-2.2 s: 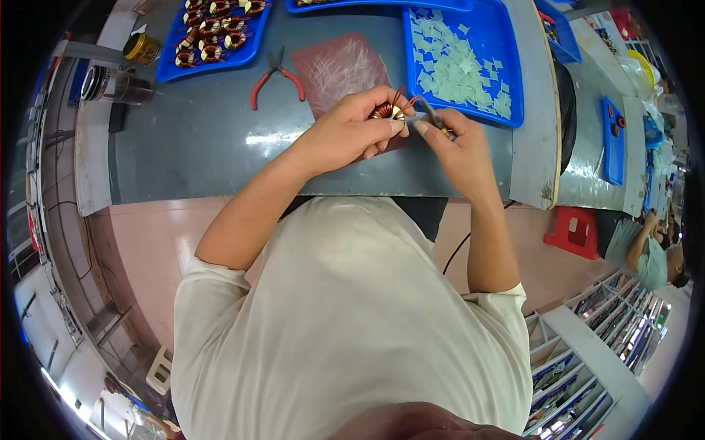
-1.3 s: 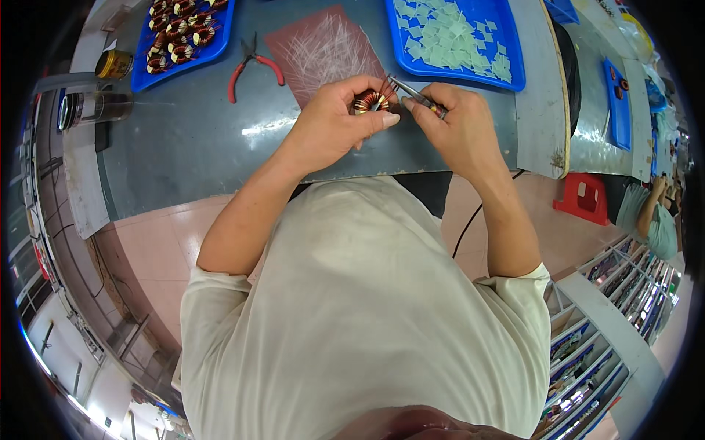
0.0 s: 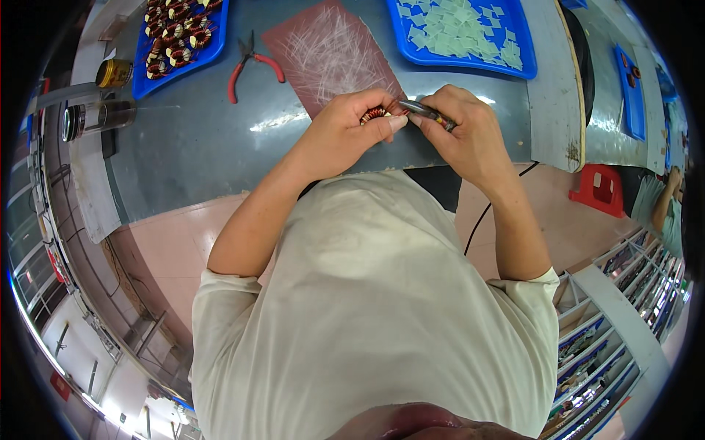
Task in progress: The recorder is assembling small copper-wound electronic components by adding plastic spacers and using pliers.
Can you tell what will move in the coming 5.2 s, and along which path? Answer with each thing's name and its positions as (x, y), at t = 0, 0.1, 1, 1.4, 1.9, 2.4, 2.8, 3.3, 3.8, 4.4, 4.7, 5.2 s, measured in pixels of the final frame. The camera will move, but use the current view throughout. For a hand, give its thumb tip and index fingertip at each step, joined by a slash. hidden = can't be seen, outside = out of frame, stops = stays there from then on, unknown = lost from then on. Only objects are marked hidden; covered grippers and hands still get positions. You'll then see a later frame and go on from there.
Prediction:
copper-wound toroidal coil: (377, 117) (378, 117) (370, 114) (376, 112) (379, 114) (377, 110) (371, 101) (350, 21) hidden hidden outside hidden
pliers with worn brown handles: (430, 113) (430, 114) (452, 110) (433, 111) (435, 108) (430, 111) (419, 95) (424, 98) (422, 105) stops
left hand: (401, 123)/(396, 124) (402, 124)/(397, 126) (393, 114)/(385, 119) (398, 114)/(390, 116) (397, 117)/(392, 117) (394, 114)/(389, 111) (383, 102)/(385, 98) (342, 23)/outside unknown
right hand: (422, 119)/(424, 110) (421, 120)/(423, 111) (443, 114)/(446, 106) (431, 117)/(433, 110) (430, 112)/(438, 107) (425, 115)/(430, 109) (413, 101)/(420, 98) (408, 102)/(428, 79) unknown

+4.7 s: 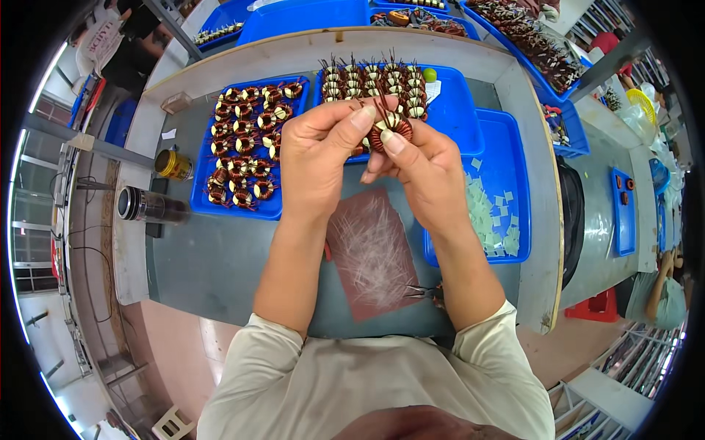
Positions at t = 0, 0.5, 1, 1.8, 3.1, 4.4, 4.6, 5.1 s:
copper-wound toroidal coil: (390, 133) (398, 132) (386, 143) (411, 135) (426, 127) (416, 125) stops
left hand: (368, 111)/(380, 99) (404, 123)/(400, 97) (375, 111)/(400, 111) (377, 113)/(389, 105) (363, 102)/(365, 93) outside (164, 415)/(158, 409) (278, 141)/(285, 121)
right hand: (390, 135)/(373, 135) (402, 138)/(383, 135) (386, 149)/(375, 141) (430, 113)/(403, 145) (429, 135)/(436, 124) (498, 274)/(506, 264) (493, 304)/(500, 294) (440, 333)/(446, 320)

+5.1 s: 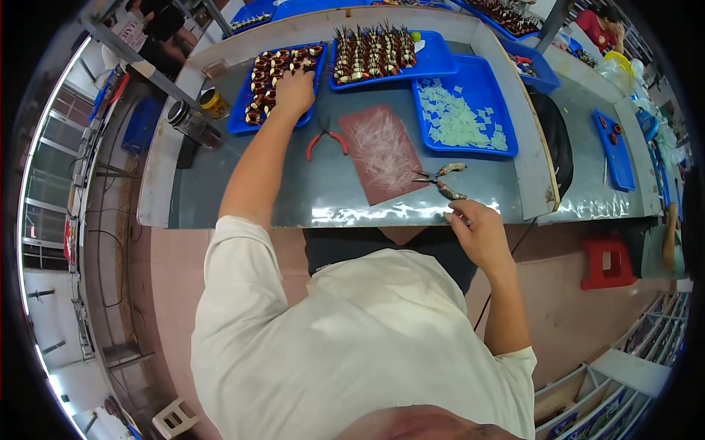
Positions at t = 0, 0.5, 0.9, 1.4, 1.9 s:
left hand: (305, 85)/(310, 73) (329, 86)/(326, 61) (318, 109)/(302, 7) (333, 32)/outside (366, 220)/(215, 7)
right hand: (451, 217)/(455, 205) (463, 171)/(458, 142) (561, 132)/(529, 80) (560, 163)/(532, 105) (570, 330)/(566, 164)

